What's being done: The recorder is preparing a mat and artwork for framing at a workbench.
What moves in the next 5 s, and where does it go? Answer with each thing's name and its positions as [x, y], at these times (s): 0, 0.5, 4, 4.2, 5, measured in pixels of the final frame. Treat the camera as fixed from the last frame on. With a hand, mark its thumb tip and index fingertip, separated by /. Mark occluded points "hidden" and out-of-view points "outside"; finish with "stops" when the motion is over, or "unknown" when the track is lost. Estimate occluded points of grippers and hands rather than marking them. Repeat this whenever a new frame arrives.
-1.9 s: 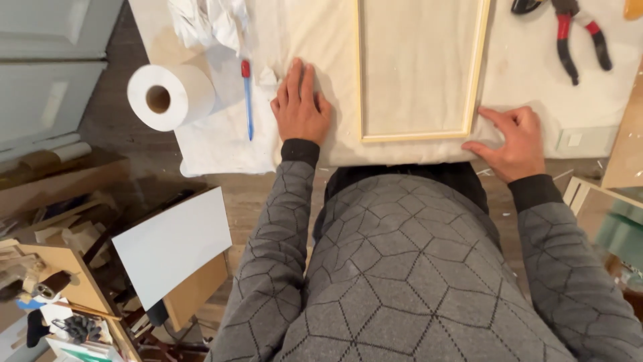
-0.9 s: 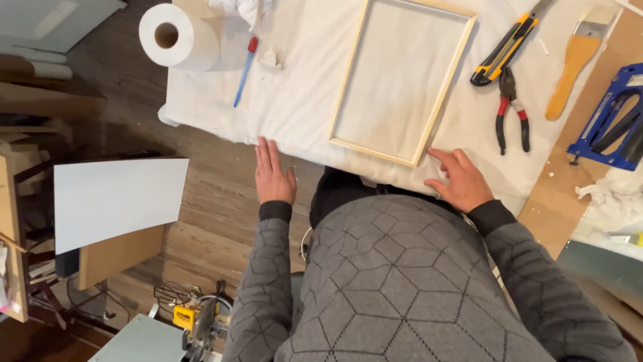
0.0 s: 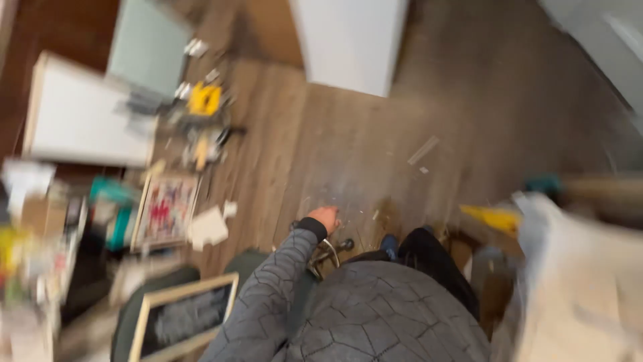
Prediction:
left hand: [339, 220]/[338, 209] [352, 251]/[348, 253] [245, 116]/[245, 132] [219, 138]/[222, 156] [349, 183]/[337, 211]

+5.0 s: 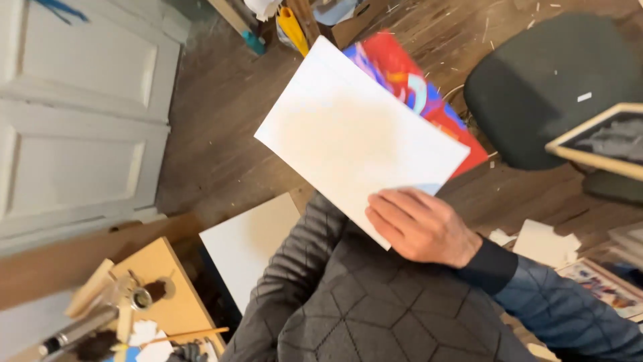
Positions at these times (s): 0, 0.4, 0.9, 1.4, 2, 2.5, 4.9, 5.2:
colorful painting with white back: [417, 96] [357, 13] outside outside outside outside hidden outside
white mat sheet: [360, 141] [369, 84] [581, 47] outside outside hidden hidden hidden
left hand: [328, 120]/[358, 108] [289, 55]/[307, 36] [238, 17]/[258, 4] outside outside outside unknown
right hand: [381, 219]/[372, 206] [430, 152]/[413, 138] [592, 20]/[575, 14] unknown

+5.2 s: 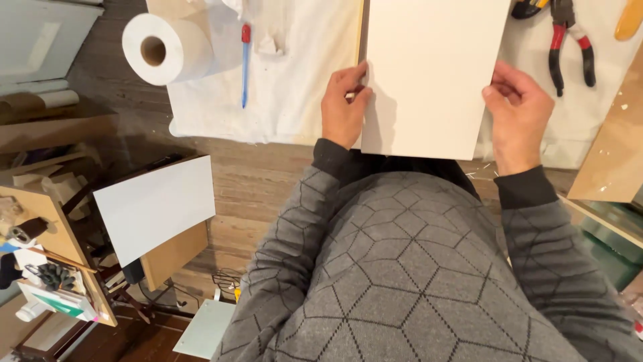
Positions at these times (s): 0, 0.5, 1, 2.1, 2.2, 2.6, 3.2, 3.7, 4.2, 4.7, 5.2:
light wooden picture frame: [360, 35] [360, 35] [360, 35] [360, 35] [360, 35] [360, 35] [360, 35] [352, 105] [455, 111] [383, 98] [372, 77]
colorful painting with white back: [430, 70] [424, 48] [423, 43] [412, 44] [413, 41] [416, 59] [414, 93] [408, 98] [415, 83] [342, 76] [324, 69]
blue pen with red cap: [245, 65] [245, 65] [245, 65] [245, 65] [245, 65] [245, 65] [245, 65] [245, 65] [245, 65] [245, 65] [236, 54]
left hand: [368, 90]/[364, 59] [363, 61]/[361, 37] [362, 58]/[361, 35] [363, 55]/[363, 29] [363, 54]/[363, 28] [360, 59]/[360, 33] [353, 69]/[345, 74] [340, 95]/[338, 86] [359, 73]/[350, 64] [288, 71]/[280, 58] [272, 73]/[266, 61]
right hand: [487, 88]/[498, 62] [476, 70]/[485, 45] [474, 66]/[484, 42] [481, 58]/[488, 34] [480, 58]/[487, 34] [475, 63]/[481, 41] [473, 77]/[475, 78] [466, 109]/[465, 106] [449, 96]/[453, 73] [375, 97]/[382, 63] [361, 96]/[371, 61]

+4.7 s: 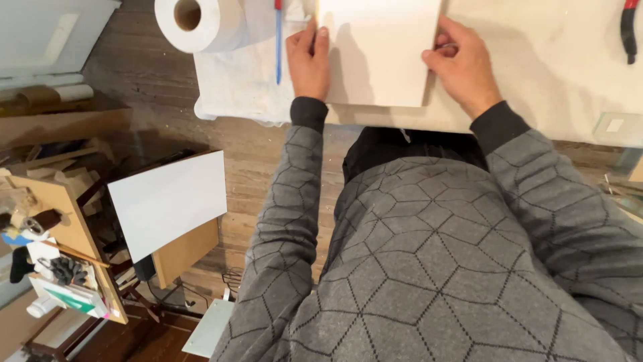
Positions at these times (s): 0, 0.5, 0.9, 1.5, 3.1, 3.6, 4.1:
light wooden picture frame: [430, 60] [420, 35] outside stops
colorful painting with white back: [377, 45] [358, 37] [360, 13] [352, 5] stops
red and black pliers: [629, 30] [629, 30] [629, 30] [587, 96] outside stops
blue pen with red cap: [278, 40] [265, 17] [275, 34] stops
left hand: [324, 33]/[314, 21] [306, 36]/[298, 24] [303, 42]/[298, 33] outside outside [563, 55]/[559, 45] [557, 61]/[558, 41]
right hand: [425, 56]/[435, 17] [410, 54]/[422, 15] [573, 20]/outside [631, 98]/outside outside unknown

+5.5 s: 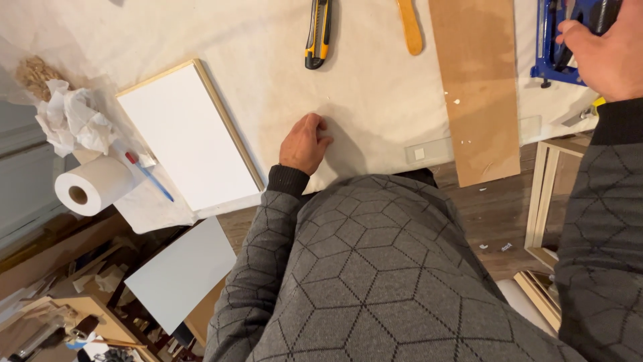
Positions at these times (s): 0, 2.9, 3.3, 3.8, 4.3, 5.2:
white mat sheet: hidden [391, 13] [415, 86] [412, 92] [420, 90] [420, 90]
blue framing point driver: [568, 42] [550, 62] stops
left hand: [329, 138]/[320, 127] [310, 131]/[308, 118] [320, 138]/[317, 124] [322, 147]/[317, 133] [265, 158]/[259, 154] [165, 195]/[148, 182]
right hand: [568, 30]/[582, 22] outside [458, 112]/[470, 115] [459, 121]/[469, 118] [476, 124]/[489, 127] [206, 177]/[210, 155]

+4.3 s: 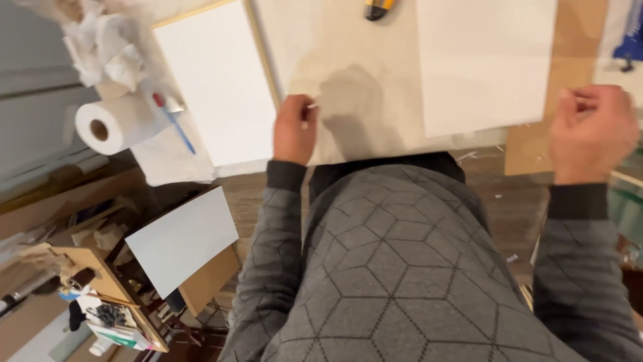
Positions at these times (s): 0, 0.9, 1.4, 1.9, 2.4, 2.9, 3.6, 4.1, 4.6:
colorful painting with white back: [216, 82] [227, 89] [222, 101] [347, 79] [489, 46] [484, 31] [504, 24] [504, 24] [496, 38]
yellow and black utility knife: [378, 9] [378, 9] [378, 9] [378, 9] [378, 9] [378, 9] outside [574, 114] [578, 127]
left hand: [316, 111]/[310, 106] [197, 141]/[183, 125] [183, 155]/[178, 139] [304, 152]/[304, 129] [430, 100]/[430, 80] [429, 90]/[428, 69] outside [450, 96]/[465, 39] [428, 106]/[449, 49]
right hand: [566, 96]/[580, 101] [250, 124]/[256, 101] [262, 123]/[263, 104] [413, 114]/[420, 86] [558, 86]/[574, 57] [559, 79]/[584, 38] [589, 84]/[600, 66] [576, 107]/[574, 110] [574, 121]/[578, 118]

